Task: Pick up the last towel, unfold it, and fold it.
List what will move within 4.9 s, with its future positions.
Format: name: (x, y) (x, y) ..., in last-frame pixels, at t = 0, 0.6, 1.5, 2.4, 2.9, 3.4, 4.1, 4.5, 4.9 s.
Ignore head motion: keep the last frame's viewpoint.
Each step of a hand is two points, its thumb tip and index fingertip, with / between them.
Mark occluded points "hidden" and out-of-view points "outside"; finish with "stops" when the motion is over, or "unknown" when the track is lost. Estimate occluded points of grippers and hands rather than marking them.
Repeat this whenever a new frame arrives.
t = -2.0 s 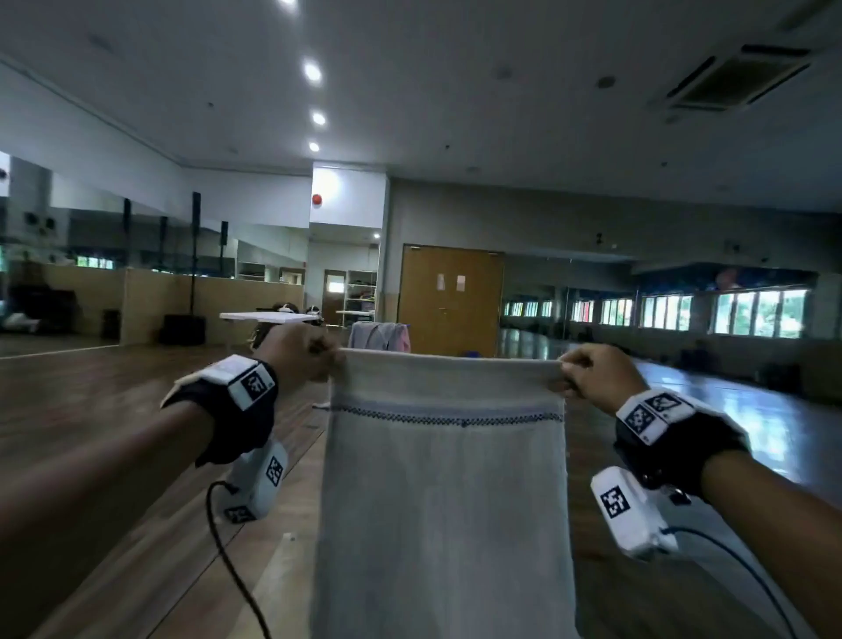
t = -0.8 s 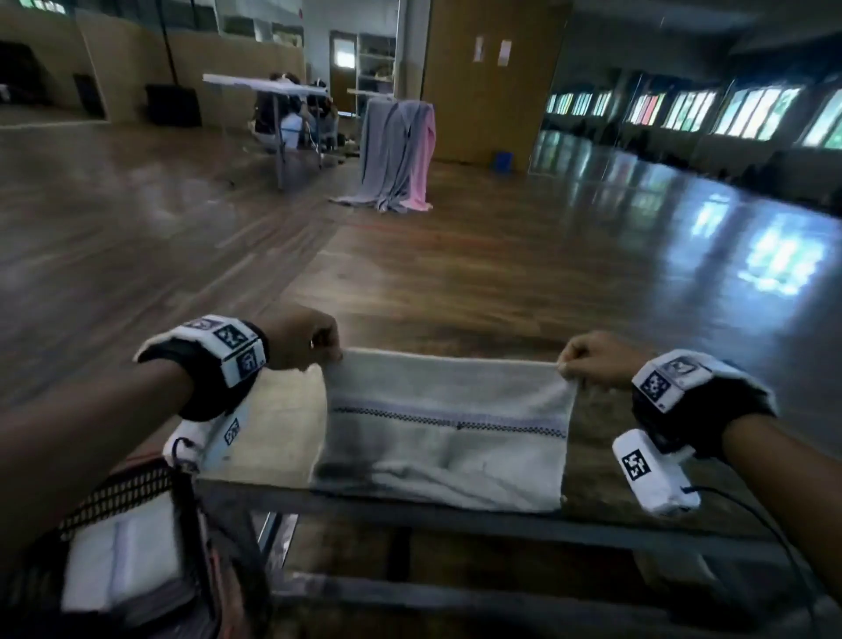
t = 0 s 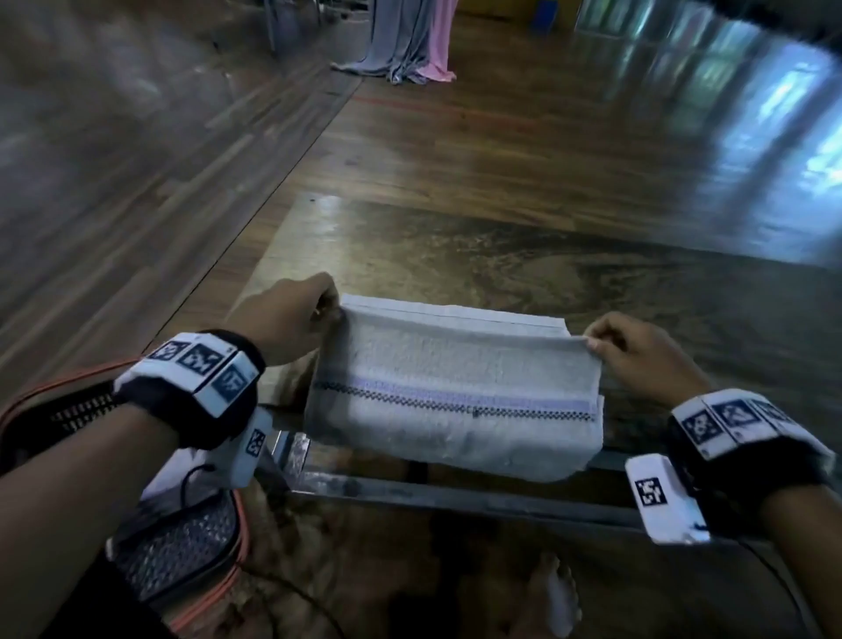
white towel with checkered and purple stripe: (457, 390) (457, 396) (469, 385) (469, 401) (459, 377) (477, 270) (461, 337) (462, 339) (460, 373)
left hand: (335, 314)/(329, 309) (354, 309)/(350, 310) (321, 397)/(327, 398) (299, 371)/(303, 370) (346, 296)/(350, 295) (338, 218)/(347, 194) (339, 351)/(346, 349) (337, 366)/(339, 350) (390, 375)/(371, 384)
right hand: (587, 342)/(582, 344) (557, 328)/(562, 331) (634, 434)/(621, 431) (652, 412)/(633, 402) (575, 337)/(572, 337) (626, 252)/(616, 229) (586, 389)/(572, 381) (601, 384)/(582, 386) (550, 379)/(569, 403)

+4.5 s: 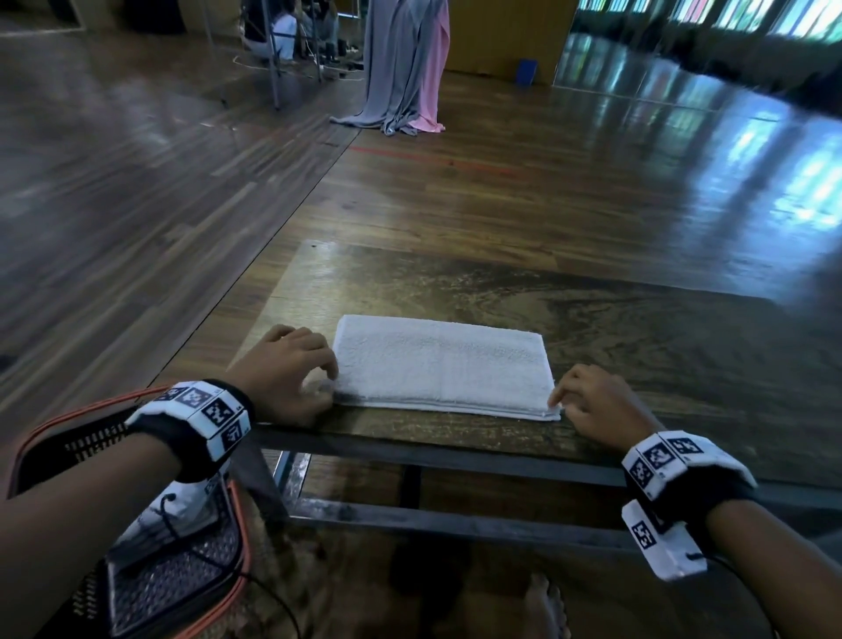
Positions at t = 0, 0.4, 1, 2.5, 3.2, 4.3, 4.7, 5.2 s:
white towel with checkered and purple stripe: (442, 366) (441, 395) (431, 394) (387, 351) (415, 370) (448, 405) (449, 399) (450, 396)
left hand: (334, 390)/(336, 377) (380, 398)/(363, 406) (382, 421)/(368, 364) (325, 338)/(314, 308) (447, 396)/(447, 380) (403, 354)/(406, 352) (394, 337)/(398, 339) (440, 373)/(438, 354)
right hand: (564, 404)/(548, 406) (519, 400)/(535, 420) (462, 409)/(478, 366) (401, 257)/(395, 252) (481, 333)/(485, 344) (483, 356)/(485, 356) (485, 353)/(489, 352) (463, 368)/(468, 353)

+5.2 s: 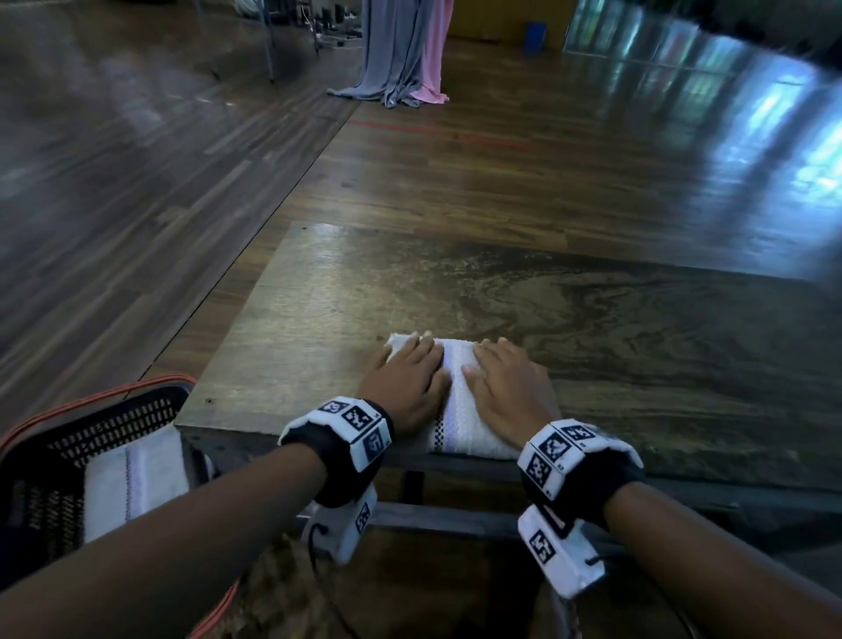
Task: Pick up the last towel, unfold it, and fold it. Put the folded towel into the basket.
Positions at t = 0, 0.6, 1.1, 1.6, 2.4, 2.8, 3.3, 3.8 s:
white towel with checkered and purple stripe: (454, 395) (456, 394) (447, 401) (421, 559) outside (124, 494) (134, 472) (138, 474)
left hand: (442, 371)/(440, 349) (413, 340)/(389, 337) (399, 378)/(386, 385) (367, 544)/(361, 518) outside (60, 520)/(78, 509) (84, 484)/(69, 472) (112, 474)/(92, 458)
right hand: (469, 365)/(474, 347) (506, 354)/(525, 366) (480, 393)/(505, 398) (469, 566)/(468, 557) (167, 619)/(173, 590) (166, 473)/(161, 463) (161, 446)/(172, 417) (139, 468)/(154, 432)

